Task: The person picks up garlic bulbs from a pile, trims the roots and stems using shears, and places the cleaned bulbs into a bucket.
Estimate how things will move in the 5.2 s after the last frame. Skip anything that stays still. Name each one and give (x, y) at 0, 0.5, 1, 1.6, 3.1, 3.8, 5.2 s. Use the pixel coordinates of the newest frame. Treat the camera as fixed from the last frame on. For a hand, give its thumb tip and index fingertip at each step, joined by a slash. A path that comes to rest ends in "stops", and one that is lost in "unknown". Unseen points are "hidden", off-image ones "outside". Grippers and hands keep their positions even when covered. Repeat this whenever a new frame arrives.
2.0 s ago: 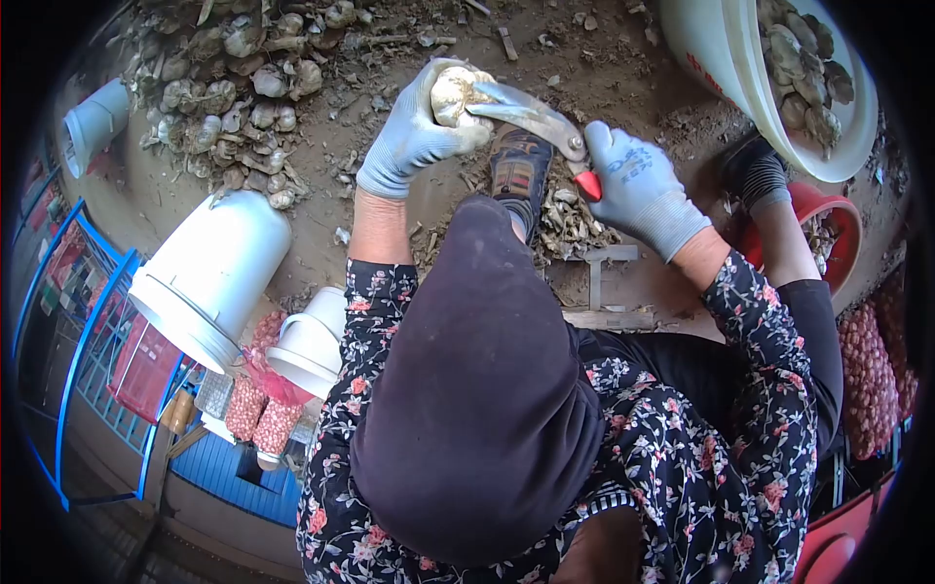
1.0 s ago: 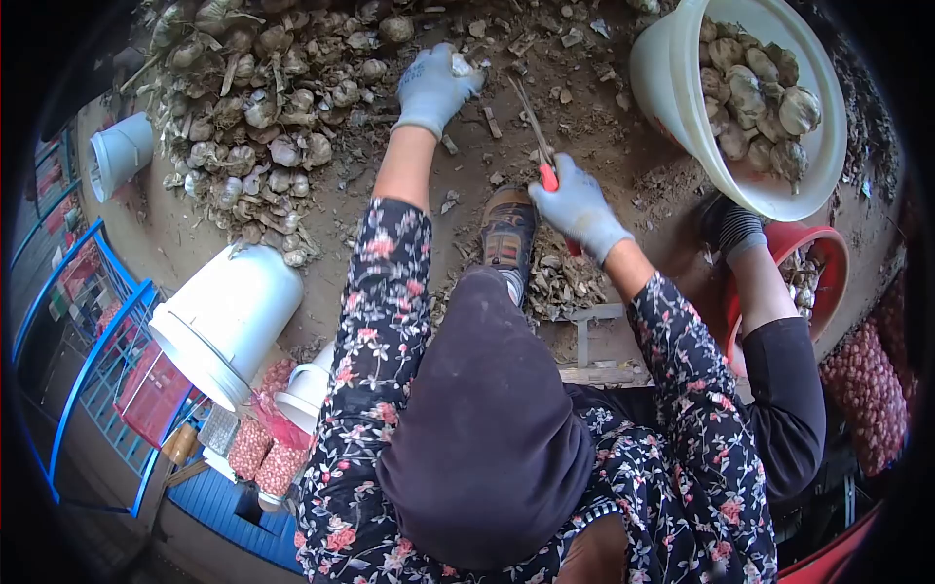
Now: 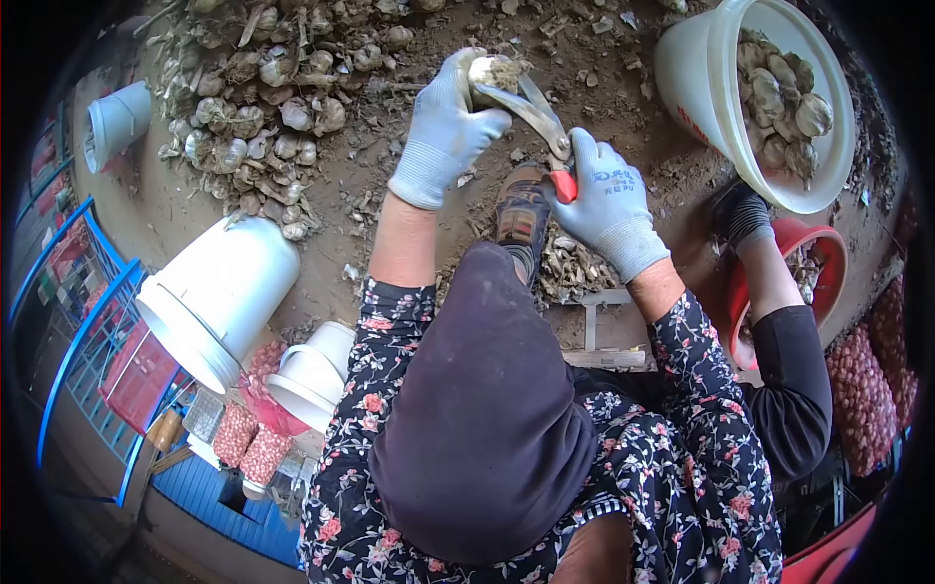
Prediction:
red-handled shears: (557, 142) (558, 150) (602, 158) (524, 111) (451, 188) (548, 46) (578, 36)
small garlic bulb: (492, 77) (507, 101) hidden hidden hidden hidden hidden
garlic bulb: hidden hidden hidden (446, 65) (284, 53) (450, 3) (753, 145)
left hand: (505, 110)/(484, 55) (520, 126)/(507, 86) outside (463, 69)/(435, 48) (254, 303)/(195, 158) (479, 20)/outside outside
right hand: (552, 183)/(574, 143) (562, 191)/(581, 173) (589, 185)/(605, 181) (524, 148)/(546, 135) (540, 282)/(576, 199) (566, 103)/(586, 62) (596, 87)/(611, 52)

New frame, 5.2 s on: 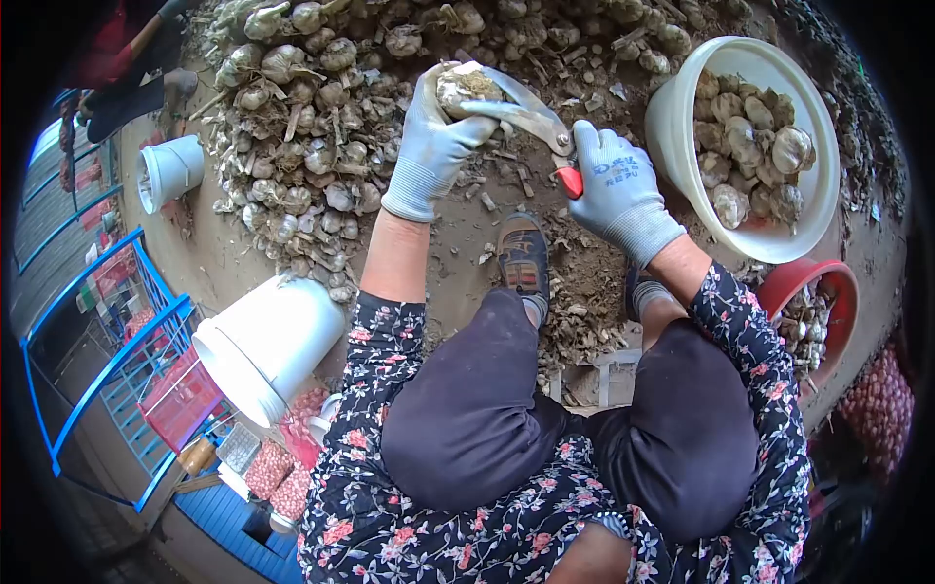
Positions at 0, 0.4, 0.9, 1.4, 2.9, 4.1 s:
red-handled shears: (555, 134) (557, 148) (573, 160) (565, 184) (578, 172) (590, 179)
garlic bulb: (466, 91) (484, 110) (494, 131) (494, 130) hidden hidden
garlic bulb: hidden hidden hidden hidden (528, 126) (755, 184)
left hand: (492, 118)/(461, 69) (511, 133)/(486, 92) (513, 161)/(496, 118) (481, 118)/(497, 104) (546, 149)/(523, 110) (506, 28)/(486, 4)
right hand: (574, 179)/(585, 144) (574, 197)/(585, 159) (590, 192)/(602, 161) (554, 223)/(562, 220) (580, 208)/(599, 183) (582, 207)/(594, 223)

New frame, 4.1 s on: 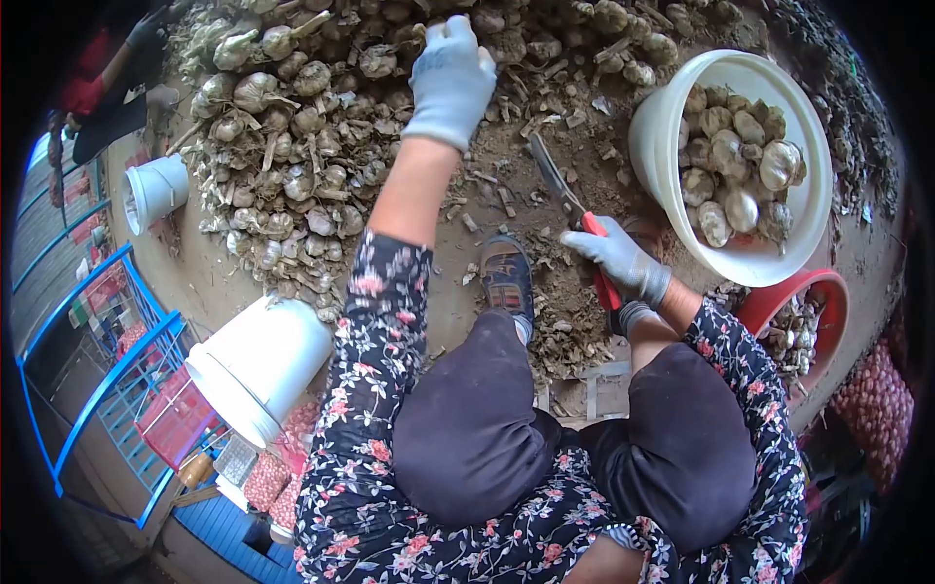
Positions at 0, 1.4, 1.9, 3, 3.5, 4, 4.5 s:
red-handled shears: (571, 204) (566, 198) (551, 196) (563, 175) (556, 177) (552, 190) (563, 189)
white garlic bulb: hidden (444, 122) (477, 140) (749, 238) stops
garlic bulb: hidden hidden hidden (449, 119) (450, 136) (478, 165) (499, 170)
left hand: (482, 48)/(461, 22) (421, 129)/(442, 107) (446, 116)/(483, 128) (444, 126)/(443, 93) (468, 158)/(446, 114) (492, 188)/(478, 145) (519, 193)/(500, 149)
right hand: (562, 234)/(575, 249) (549, 234)/(544, 228) (538, 227)/(542, 196) (560, 216)/(578, 192) (564, 215)/(576, 175) (566, 227)/(577, 194) (571, 228)/(589, 206)

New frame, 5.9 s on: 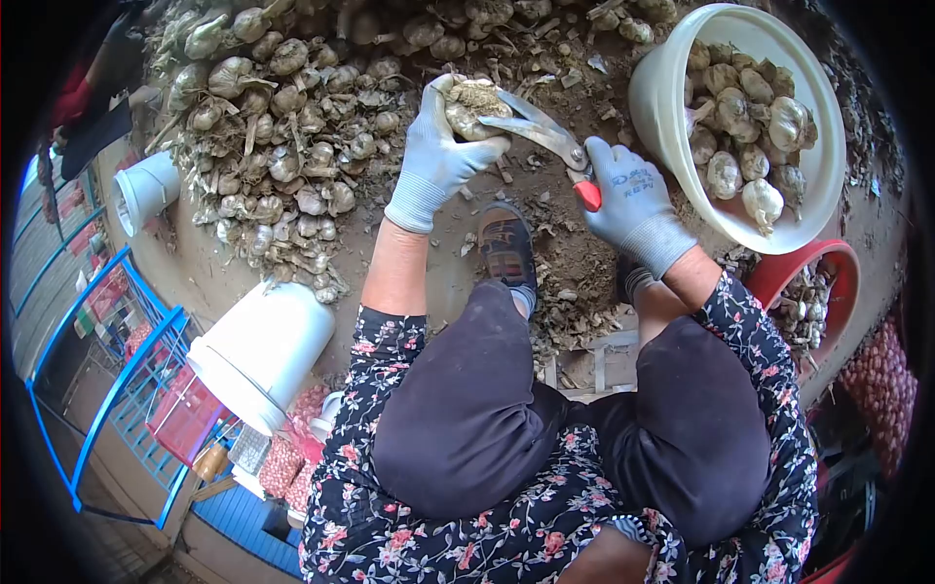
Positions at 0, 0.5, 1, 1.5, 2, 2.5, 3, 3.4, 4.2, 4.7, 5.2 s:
red-handled shears: (571, 150) (557, 148) (591, 158) (571, 146) (558, 167) (588, 158) (579, 150) (556, 144) (548, 153) (557, 175) (570, 168)
large garlic bulb: (475, 109) (480, 98) (479, 111) (512, 121) (474, 121) (713, 164) stops
small garlic bulb: hidden hidden hidden hidden hidden hidden (449, 87) (463, 114) (469, 121) (469, 112) (772, 111)
left hand: (498, 139)/(461, 82) (507, 117)/(447, 75) (515, 140)/(454, 87) (526, 146)/(482, 92) (478, 119)/(481, 99) (470, 35)/(437, 6) (470, 96)/(448, 62) (480, 138)/(456, 86) (488, 143)/(441, 79) (465, 117)/(476, 94) (453, 28)/outside
right hand: (588, 192)/(592, 150) (568, 193)/(581, 160) (592, 193)/(607, 174) (574, 180)/(592, 166) (543, 203)/(559, 206) (579, 188)/(596, 205) (574, 182)/(592, 170) (579, 180)/(584, 147) (557, 187)/(572, 155) (545, 213)/(553, 213) (557, 198)/(558, 205)

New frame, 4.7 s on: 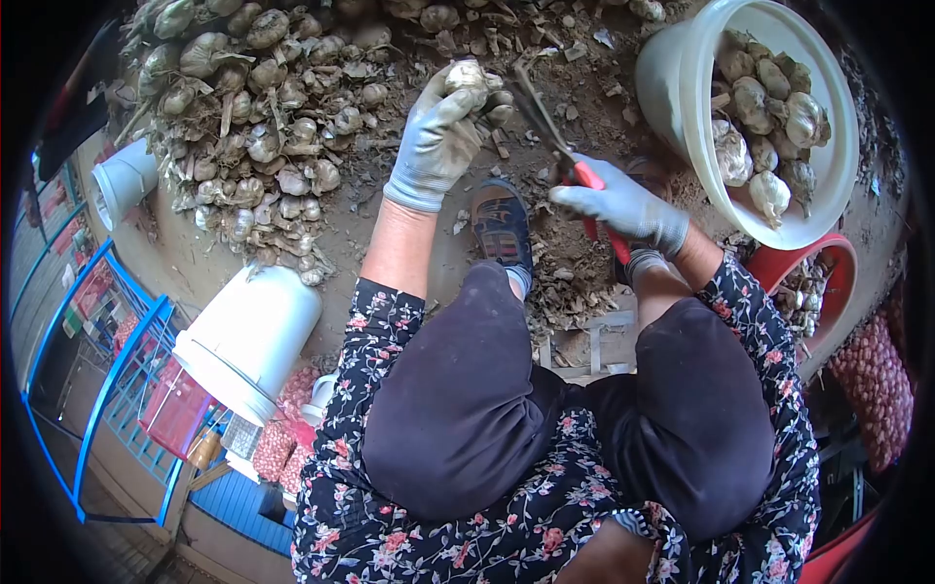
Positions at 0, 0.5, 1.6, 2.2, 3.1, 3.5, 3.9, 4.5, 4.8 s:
red-handled shears: (562, 153) (577, 147) (544, 129) (581, 144) (569, 142) (576, 150) (566, 154) (582, 168) (568, 157)
small garlic bulb: (466, 83) (792, 108) hidden hidden hidden hidden hidden hidden hidden
large white garlic bulb: hidden hidden (448, 74) (459, 113) (505, 96) (478, 97) (486, 105) (468, 98) (460, 100)
left hand: (465, 89)/(477, 64) outside (486, 97)/(430, 51) (473, 142)/(465, 89) (539, 126)/(496, 83) (512, 120)/(470, 79) (521, 129)/(463, 84) (422, 92)/(472, 73) (415, 90)/(470, 84)
right hand: (550, 194)/(557, 193) (563, 178)/(562, 185) (556, 173)/(570, 144) (592, 183)/(603, 160) (576, 173)/(590, 164) (587, 189)/(599, 160) (568, 196)/(586, 166) (569, 203)/(577, 207) (554, 201)/(549, 196)

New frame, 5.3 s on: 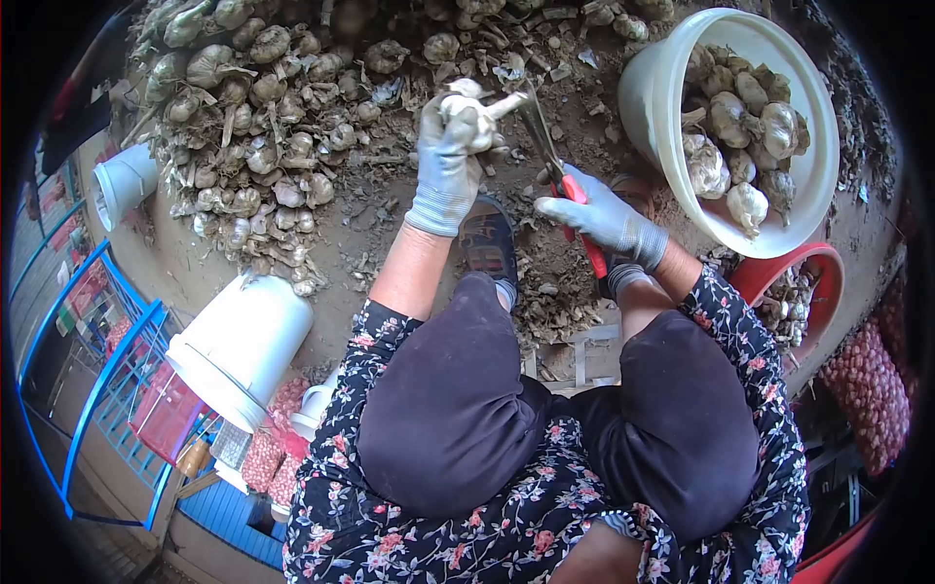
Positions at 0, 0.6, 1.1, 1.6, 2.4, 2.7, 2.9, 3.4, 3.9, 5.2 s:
red-handled shears: (554, 165) (571, 163) (531, 146) (543, 164) (561, 150) (563, 158) (564, 164) (552, 131) (574, 149) (578, 132)
large white garlic bulb: (466, 120) (699, 86) stops
garlic bulb: hidden hidden (458, 104) (441, 103) (486, 121) (706, 149) (729, 128) (729, 128) (729, 128) hidden
garlic bulb: (440, 48) (440, 48) (440, 48) (440, 48) (440, 48) (440, 48) (449, 45) (480, 87) (461, 98) (727, 133)
left hand: (469, 108)/(465, 91) (416, 43)/(390, 2) (476, 122)/(448, 87) (443, 126)/(435, 81) (516, 146)/(501, 107) (594, 177)/(602, 62) (467, 70)/(446, 38) (496, 117)/(475, 64) (494, 118)/(464, 78) (492, 62)/(465, 40)
right hand: (536, 204)/(547, 196) (559, 193)/(571, 203) (526, 184)/(546, 158) (536, 202)/(554, 168) (566, 192)/(584, 174) (554, 203)/(571, 180) (565, 200)/(578, 181) (558, 168)/(575, 128) (567, 185)/(589, 171) (573, 167)/(591, 157)

